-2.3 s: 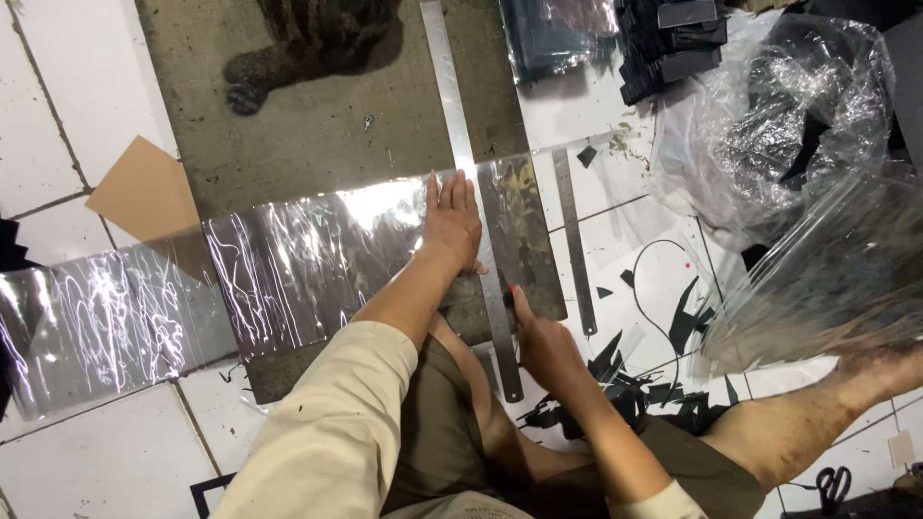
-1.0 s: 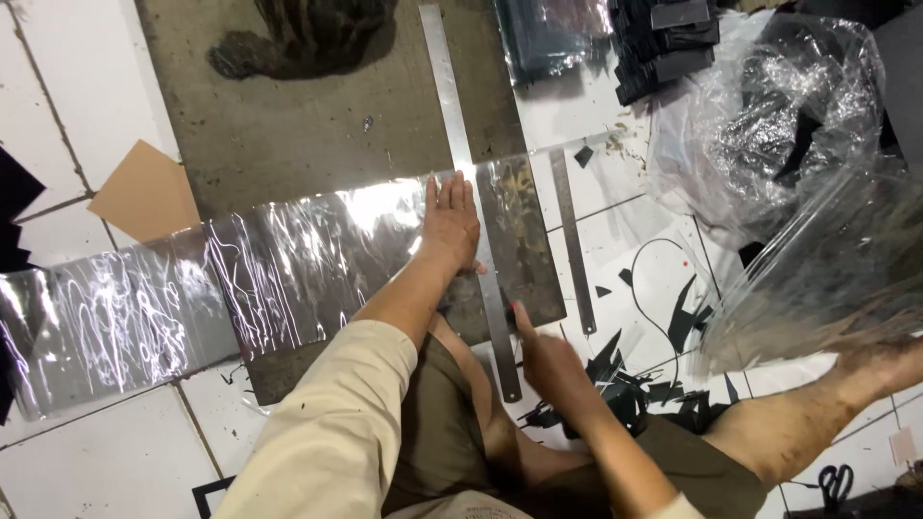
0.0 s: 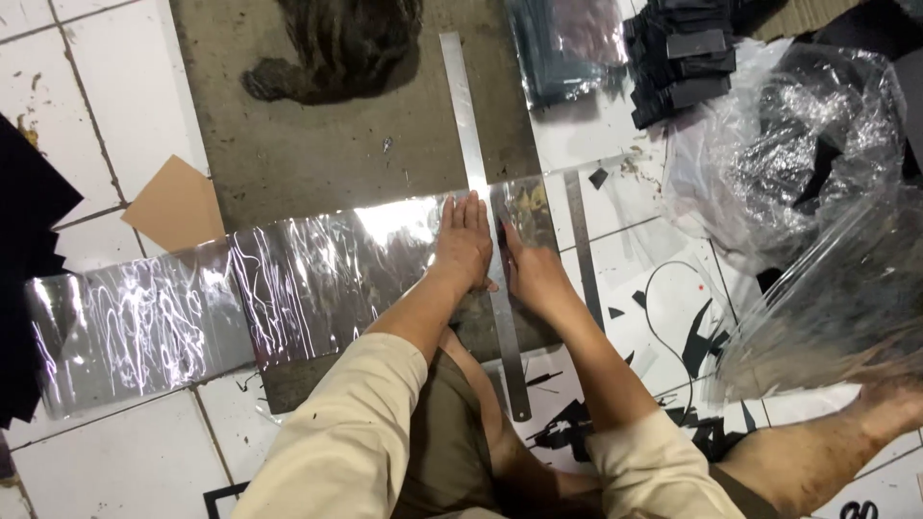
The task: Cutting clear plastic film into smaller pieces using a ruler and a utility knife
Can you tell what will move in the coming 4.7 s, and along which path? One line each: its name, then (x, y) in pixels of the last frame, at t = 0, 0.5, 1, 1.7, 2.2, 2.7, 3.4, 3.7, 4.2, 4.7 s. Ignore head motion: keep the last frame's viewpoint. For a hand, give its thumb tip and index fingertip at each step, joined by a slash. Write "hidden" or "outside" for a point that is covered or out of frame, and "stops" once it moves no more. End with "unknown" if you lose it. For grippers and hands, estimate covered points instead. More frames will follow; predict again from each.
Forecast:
red utility knife: (503, 235) (576, 323) (585, 286) (752, 12) (684, 1) (646, 295) (627, 318) stops
long steel ruler: (486, 231) (486, 231) (486, 231) (486, 231) (486, 231) (486, 231) (505, 209) (482, 220) (483, 214) (471, 233)
long clear plastic film strip: (274, 296) (274, 296) (274, 296) (274, 296) (274, 296) (274, 296) (289, 272) (313, 265) (316, 266) (310, 272)
small clear plastic film piece: (529, 231) (529, 231) (540, 249) outside outside stops
left hand: (492, 291)/(479, 203) (493, 290)/(477, 200) (500, 297)/(484, 206) (510, 294)/(490, 200) (506, 296)/(488, 202) (500, 268)/(491, 182) (441, 267)/(435, 192) (461, 261)/(450, 186) (469, 262)/(460, 190) (479, 297)/(479, 204)
right hand: (514, 262)/(507, 229) (553, 333)/(564, 310) (560, 291)/(568, 288) (652, 30)/(674, 27) (635, 32)/(649, 32) (621, 293)/(648, 282) (517, 349)/(537, 313) (497, 361)/(516, 329) (491, 359)/(511, 323) (559, 278)/(576, 269)

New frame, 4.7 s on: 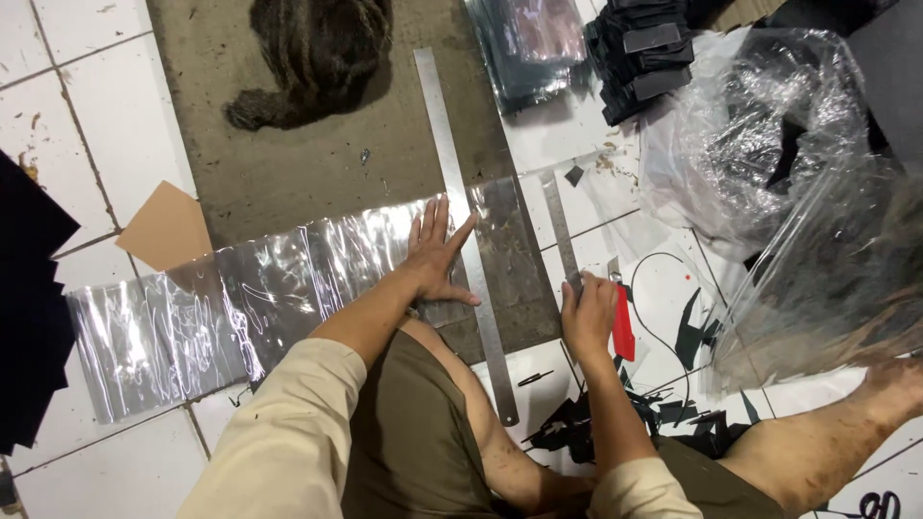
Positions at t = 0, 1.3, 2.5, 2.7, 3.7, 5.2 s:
short steel ruler: (565, 251) (591, 285) (592, 282) (590, 282) (568, 196) (558, 181)
left hand: (480, 308)/(475, 214) (478, 315)/(457, 210) (475, 318)/(455, 213) (476, 318)/(455, 214) (469, 323)/(451, 218) (467, 323)/(447, 216)
right hand: (562, 285)/(579, 275) (588, 289)/(608, 290) (585, 288)/(608, 290) (586, 288)/(609, 290) (571, 199)/(595, 203) (553, 188)/(572, 189)

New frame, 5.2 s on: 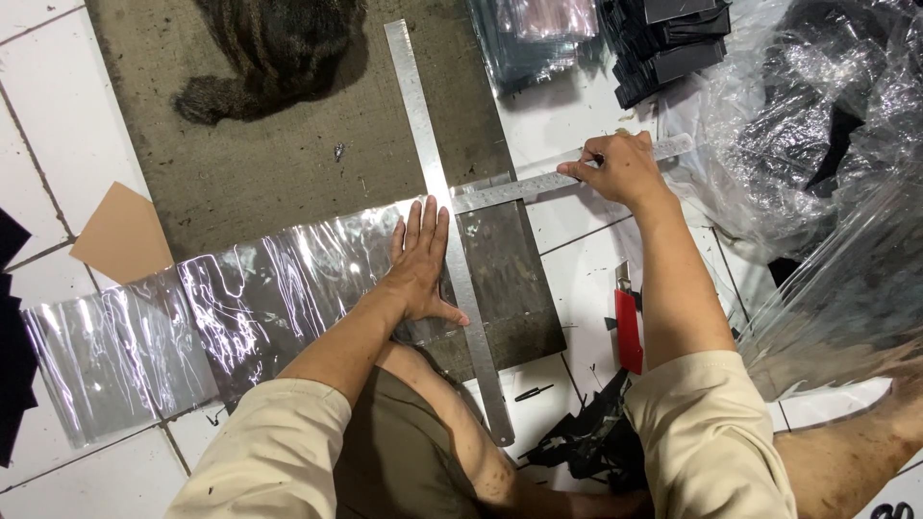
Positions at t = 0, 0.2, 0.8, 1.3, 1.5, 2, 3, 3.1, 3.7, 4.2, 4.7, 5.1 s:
short steel ruler: (571, 176) (571, 175) (571, 176) (571, 177) (571, 178) (571, 177) (570, 178) (572, 177) (572, 177) (588, 221) (587, 290) (591, 288)
right hand: (564, 171)/(586, 170) (562, 171)/(584, 173) (564, 172)/(586, 173) (564, 172)/(585, 174) (564, 172)/(585, 173) (564, 170)/(586, 173) (564, 172)/(586, 176) (564, 173)/(587, 175) (565, 172)/(586, 176) (593, 211)/(615, 215) (591, 280)/(613, 276) (590, 280)/(613, 277)

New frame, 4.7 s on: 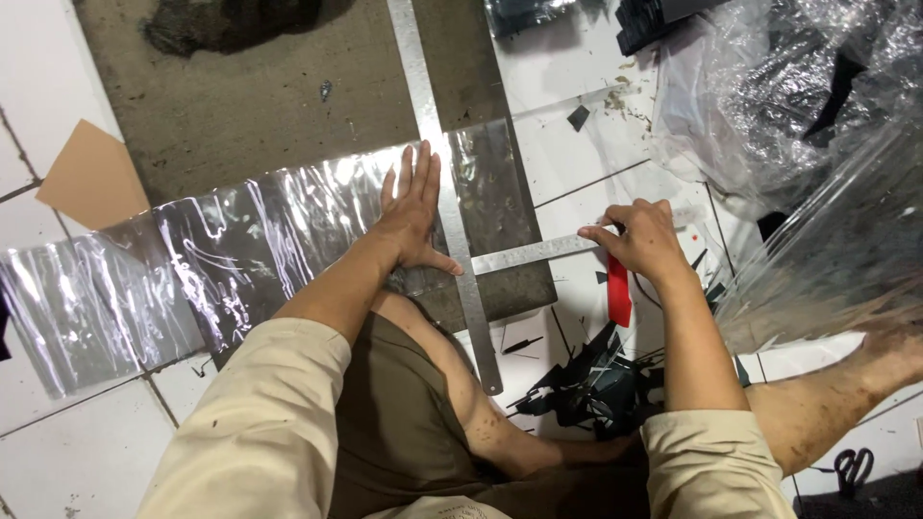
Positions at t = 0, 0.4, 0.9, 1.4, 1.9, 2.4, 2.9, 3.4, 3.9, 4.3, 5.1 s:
red utility knife: (619, 291) (619, 291) (619, 291) (619, 291) (619, 291) (619, 291) (623, 251) (460, 174) (443, 161) (478, 274) (447, 149)
short steel ruler: (580, 242) (586, 239) (586, 240) (587, 239) (587, 242) (569, 202) (549, 214) stops
left hand: (460, 275)/(435, 154) (459, 272)/(435, 153) (461, 269)/(435, 151) (463, 271)/(436, 152) (463, 274)/(437, 155) (464, 266)/(434, 147) (463, 249)/(441, 149) stops
right hand: (581, 236)/(603, 233) (581, 235)/(603, 234) (581, 235)/(603, 233) (580, 235)/(603, 235) (582, 238)/(604, 240) (569, 241)/(582, 222) (612, 255)/(632, 247) (482, 201)/(481, 160) (473, 183)/(461, 149) (505, 311)/(497, 261) (476, 174)/(467, 139)

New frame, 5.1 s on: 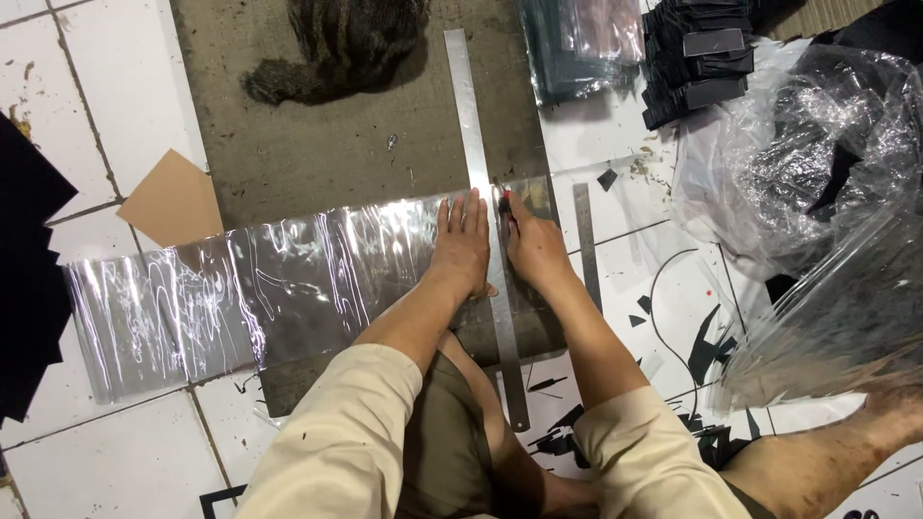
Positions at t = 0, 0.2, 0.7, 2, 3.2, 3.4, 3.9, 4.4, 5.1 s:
red utility knife: (505, 211) (502, 215) (526, 342) (522, 330) (510, 260) (523, 331) (517, 217) (506, 238) (578, 275)
small clear plastic film piece: hidden hidden (529, 242) (529, 242) (529, 242) (529, 242) (529, 242) (529, 242) (541, 261)
right hand: (515, 230)/(508, 199) (510, 234)/(498, 205) (537, 380)/(532, 329) (539, 363)/(532, 312) (523, 286)/(513, 251) (538, 363)/(528, 317) (525, 238)/(521, 199) (513, 257)/(504, 227) (554, 279)/(563, 281)

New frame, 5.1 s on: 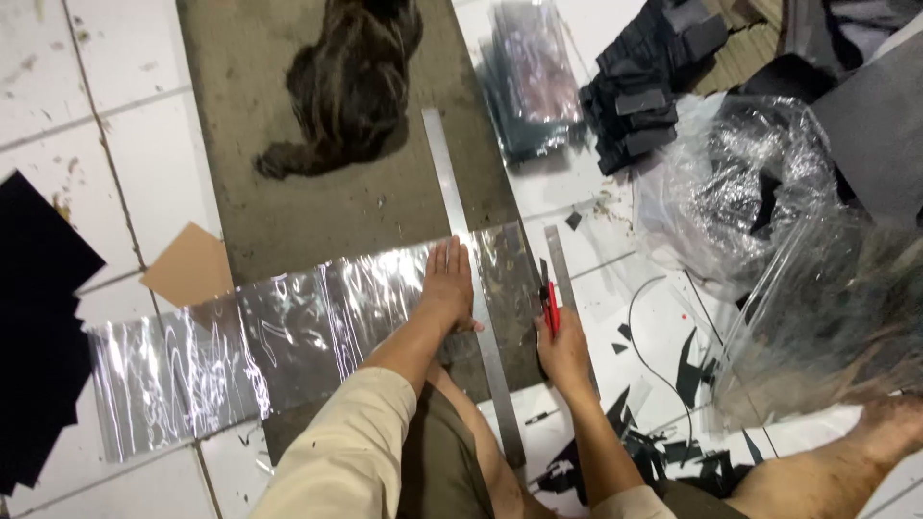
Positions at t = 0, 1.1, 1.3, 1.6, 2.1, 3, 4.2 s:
red utility knife: (551, 307) (614, 38) (609, 52) (625, 228) (627, 334) (615, 343) (615, 343)
long steel ruler: (473, 288) (473, 288) (473, 288) (473, 288) (473, 288) (468, 245) (475, 232)
long clear plastic film strip: (293, 343) (293, 343) (293, 343) (293, 343) (293, 343) (318, 310) (334, 291)
small clear plastic film piece: (509, 288) (545, 36) (536, 37) stops
left hand: (481, 331)/(461, 248) (490, 321)/(468, 234) (488, 322)/(467, 235) (488, 313)/(467, 228) (490, 308)/(476, 225) (460, 281)/(451, 211) (405, 257)/(374, 216)
right hand: (539, 321)/(547, 323) (580, 71)/(595, 62) (590, 85)/(605, 77) (610, 242)/(627, 229) (611, 349)/(637, 332) (492, 380)/(509, 348) (463, 281)/(477, 246)

